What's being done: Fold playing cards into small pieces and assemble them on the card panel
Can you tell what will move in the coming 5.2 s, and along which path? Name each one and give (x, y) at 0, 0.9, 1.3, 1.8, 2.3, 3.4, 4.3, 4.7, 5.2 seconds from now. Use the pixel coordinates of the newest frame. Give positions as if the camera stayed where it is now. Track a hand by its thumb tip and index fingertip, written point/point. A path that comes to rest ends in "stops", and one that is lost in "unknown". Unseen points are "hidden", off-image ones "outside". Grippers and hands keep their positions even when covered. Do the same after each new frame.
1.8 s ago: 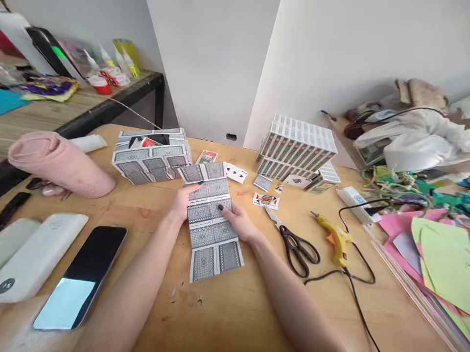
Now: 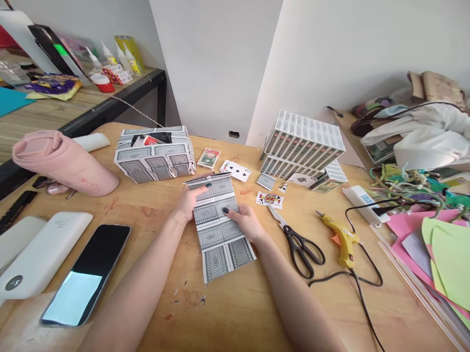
panel of joined playing cards: (220, 227) (221, 224) (220, 215) (222, 225) (215, 225) (221, 226) stops
left hand: (211, 187)/(212, 177) (213, 189)/(214, 180) (207, 182)/(211, 181) (218, 198)/(216, 191) (197, 211)/(196, 209) (148, 208)/(163, 191) (192, 219)/(192, 197) (189, 222)/(190, 195) (190, 223)/(191, 195)
right hand: (225, 211)/(223, 212) (227, 219)/(223, 216) (228, 208)/(226, 200) (226, 208)/(225, 205) (253, 207)/(251, 202) (261, 234)/(269, 207) (256, 233)/(258, 211) (262, 236)/(269, 207) (212, 248)/(214, 223)

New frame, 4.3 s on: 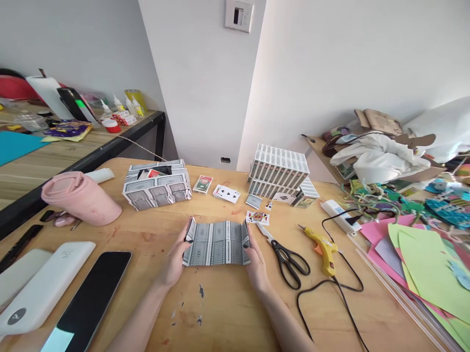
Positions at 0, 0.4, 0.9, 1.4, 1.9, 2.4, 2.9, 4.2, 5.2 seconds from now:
left hand: (189, 239)/(189, 220) (187, 242)/(188, 218) (188, 242)/(189, 218) (192, 246)/(201, 228) (223, 265)/(226, 245) (222, 265)/(228, 245) stops
right hand: (247, 249)/(247, 228) (252, 251)/(256, 224) (208, 266)/(210, 243) (221, 269)/(219, 251) (244, 250)/(238, 238) (247, 233)/(250, 231) (248, 236)/(247, 233) (247, 238)/(248, 235) (248, 241)/(247, 238)

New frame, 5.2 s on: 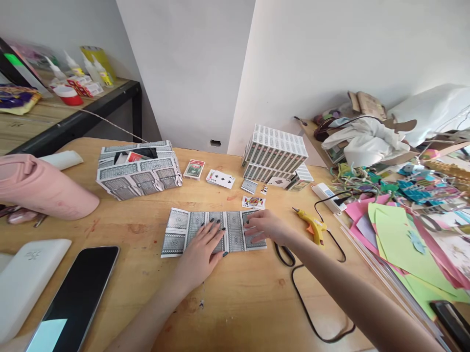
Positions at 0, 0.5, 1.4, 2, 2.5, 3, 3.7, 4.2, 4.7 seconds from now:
left hand: (222, 251)/(227, 231) (225, 253)/(212, 224) (235, 250)/(234, 228) (235, 251)/(234, 229) (233, 251)/(234, 229) (194, 228)/(196, 211) (192, 225)/(192, 215) (192, 226)/(195, 213) (193, 226)/(196, 212)
right hand: (246, 227)/(245, 224) (253, 224)/(251, 224) (256, 221)/(251, 217) (255, 222)/(250, 215) (247, 220)/(244, 212) unknown

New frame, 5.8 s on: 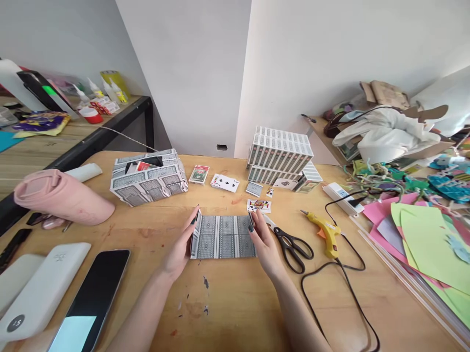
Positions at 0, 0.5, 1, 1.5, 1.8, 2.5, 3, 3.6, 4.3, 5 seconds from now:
panel of joined playing cards: (224, 237) (222, 233) (219, 234) (218, 233) (216, 234) (217, 232) (216, 232) (215, 233) (212, 231) (215, 235)
left hand: (193, 221)/(197, 209) (197, 222)/(199, 207) (226, 234)/(239, 221) (243, 235)/(249, 221) (247, 238)/(253, 231) (245, 238)/(249, 230) (241, 237)/(248, 227) (239, 240)/(248, 229) (242, 240)/(247, 226) (165, 214)/(169, 202)
right hand: (253, 228)/(258, 210) (256, 231)/(256, 211) (255, 233)/(254, 210) (255, 235)/(252, 211) (257, 235)/(257, 212) (259, 227)/(264, 214) (262, 229)/(258, 220) (260, 226)/(254, 219) (244, 235)/(250, 215) (271, 226)/(260, 212)

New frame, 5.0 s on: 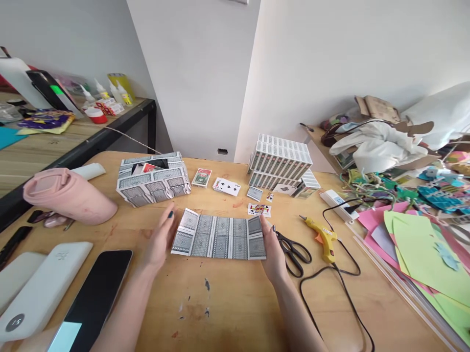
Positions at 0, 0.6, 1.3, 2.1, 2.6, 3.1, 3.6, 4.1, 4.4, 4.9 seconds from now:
panel of joined playing cards: (220, 237) (222, 237) (224, 237) (226, 237) (223, 238) (223, 267) stops
pair of spade playing cards: (227, 186) (227, 186) (227, 186) (227, 186) (224, 185) (239, 180) (234, 207) (226, 199) (228, 200) (230, 197)
left hand: (170, 215)/(173, 204) (190, 225)/(196, 210) (200, 229)/(205, 213) (197, 232)/(200, 215) (186, 226)/(190, 211) (185, 222)/(192, 215) (189, 222)/(195, 223) (219, 207)/(222, 207) (224, 207)/(221, 205) (220, 203)/(219, 203)
right hand: (272, 230)/(261, 216) (254, 229)/(252, 215) (249, 231)/(249, 214) (259, 215)/(253, 209) (230, 195)/(232, 185) (238, 192)/(241, 185) (243, 211)/(241, 210) (226, 208)/(229, 208) (233, 204)/(235, 209) (234, 201)/(236, 202)

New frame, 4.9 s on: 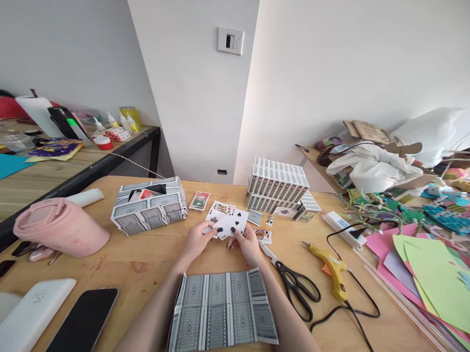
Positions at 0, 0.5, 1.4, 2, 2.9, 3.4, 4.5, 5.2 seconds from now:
right hand: (233, 228)/(235, 228) (226, 237)/(230, 235) (233, 230)/(235, 228) stops

